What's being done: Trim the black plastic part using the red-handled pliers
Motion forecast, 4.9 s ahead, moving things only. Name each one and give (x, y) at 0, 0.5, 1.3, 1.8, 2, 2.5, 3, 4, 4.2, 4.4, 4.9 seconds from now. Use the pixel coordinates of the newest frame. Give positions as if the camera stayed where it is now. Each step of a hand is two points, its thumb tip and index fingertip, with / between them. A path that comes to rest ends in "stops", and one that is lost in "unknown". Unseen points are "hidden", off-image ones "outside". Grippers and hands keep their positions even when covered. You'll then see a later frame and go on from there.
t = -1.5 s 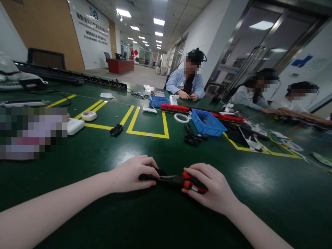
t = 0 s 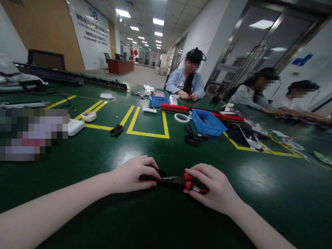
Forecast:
red-handled pliers: (186, 182) (189, 176) (188, 179) (188, 182) (188, 179) (185, 180) (184, 183) stops
black plastic part: (154, 176) (156, 177) (155, 173) (157, 170) (156, 169) (158, 172) (154, 175) (154, 183) stops
left hand: (154, 184)/(160, 180) (153, 183)/(157, 180) (154, 175)/(158, 176) (152, 170)/(158, 175) (152, 171)/(159, 175) (154, 171)/(163, 167) (157, 187)/(164, 164) (153, 194)/(161, 180) (152, 195)/(159, 181) (152, 196)/(159, 181) (156, 197)/(160, 180)
right hand: (187, 188)/(186, 171) (190, 180)/(189, 165) (189, 184)/(187, 167) (189, 188)/(187, 171) (188, 185)/(187, 169) (186, 187)/(184, 171) (185, 190)/(182, 172) (183, 189)/(181, 174) stops

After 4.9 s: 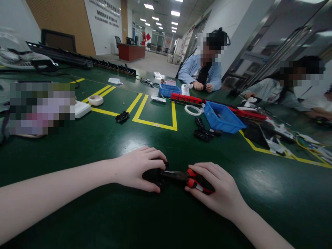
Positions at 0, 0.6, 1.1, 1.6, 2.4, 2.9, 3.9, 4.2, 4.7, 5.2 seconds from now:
red-handled pliers: (189, 178) (189, 178) (189, 180) (195, 174) (196, 168) (200, 171) (197, 151) (198, 150) (196, 148) (196, 148)
black plastic part: (156, 176) (157, 177) (157, 176) (157, 176) (158, 172) (157, 169) (157, 167) (159, 158) (164, 156) (164, 156)
left hand: (158, 190)/(164, 173) (157, 190)/(164, 172) (157, 190)/(164, 173) (156, 190)/(164, 172) (157, 184)/(161, 168) (157, 181)/(160, 165) (157, 186)/(159, 172) (159, 175)/(159, 162) (158, 145)/(158, 143) (163, 116)/(161, 119)
right hand: (189, 185)/(189, 168) (189, 184)/(190, 166) (190, 185)/(190, 169) (194, 179)/(194, 162) (197, 174)/(195, 158) (210, 182)/(207, 157) (215, 148)/(213, 143) (204, 149)/(203, 144) (178, 124)/(173, 115) (180, 118)/(181, 114)

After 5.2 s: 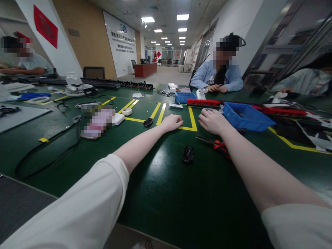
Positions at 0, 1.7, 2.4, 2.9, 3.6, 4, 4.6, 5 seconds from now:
red-handled pliers: (218, 145) (220, 145) (221, 148) (218, 150) (220, 152) (219, 161) (216, 162) (215, 163)
black plastic part: (188, 155) (187, 154) (189, 159) (191, 162) (186, 162) stops
left hand: (182, 121)/(181, 123) (189, 146)/(190, 144) (189, 154)/(193, 155) (193, 156)/(197, 148) (193, 175)/(198, 151) stops
right hand: (199, 120)/(199, 118) (222, 155)/(223, 142) (220, 156)/(224, 147) (221, 158)/(224, 144) (225, 160)/(224, 142) (222, 166)/(219, 150) (221, 167)/(217, 152) (220, 169)/(215, 154)

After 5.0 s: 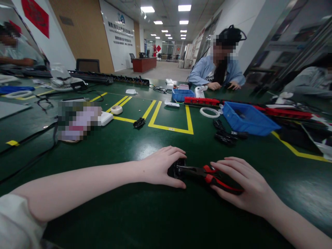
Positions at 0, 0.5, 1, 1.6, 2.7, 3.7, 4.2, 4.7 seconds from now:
red-handled pliers: (210, 176) (211, 177) (211, 178) (212, 179) (212, 185) (213, 178) (212, 174) (215, 172)
black plastic part: (177, 169) (178, 172) (178, 172) (176, 176) (174, 173) (177, 166) (174, 163) (174, 163)
left hand: (185, 189)/(189, 159) (187, 190)/(190, 160) (187, 191)/(190, 159) (184, 192)/(197, 157) (178, 187)/(180, 167) (176, 171)/(177, 169) (177, 170)/(179, 167) (177, 169)/(180, 167)
right hand: (215, 182)/(211, 164) (216, 183)/(209, 165) (216, 183)/(211, 166) (217, 184)/(213, 166) (219, 190)/(214, 171) (217, 185)/(212, 167) (219, 181)/(214, 162) (220, 178)/(216, 160)

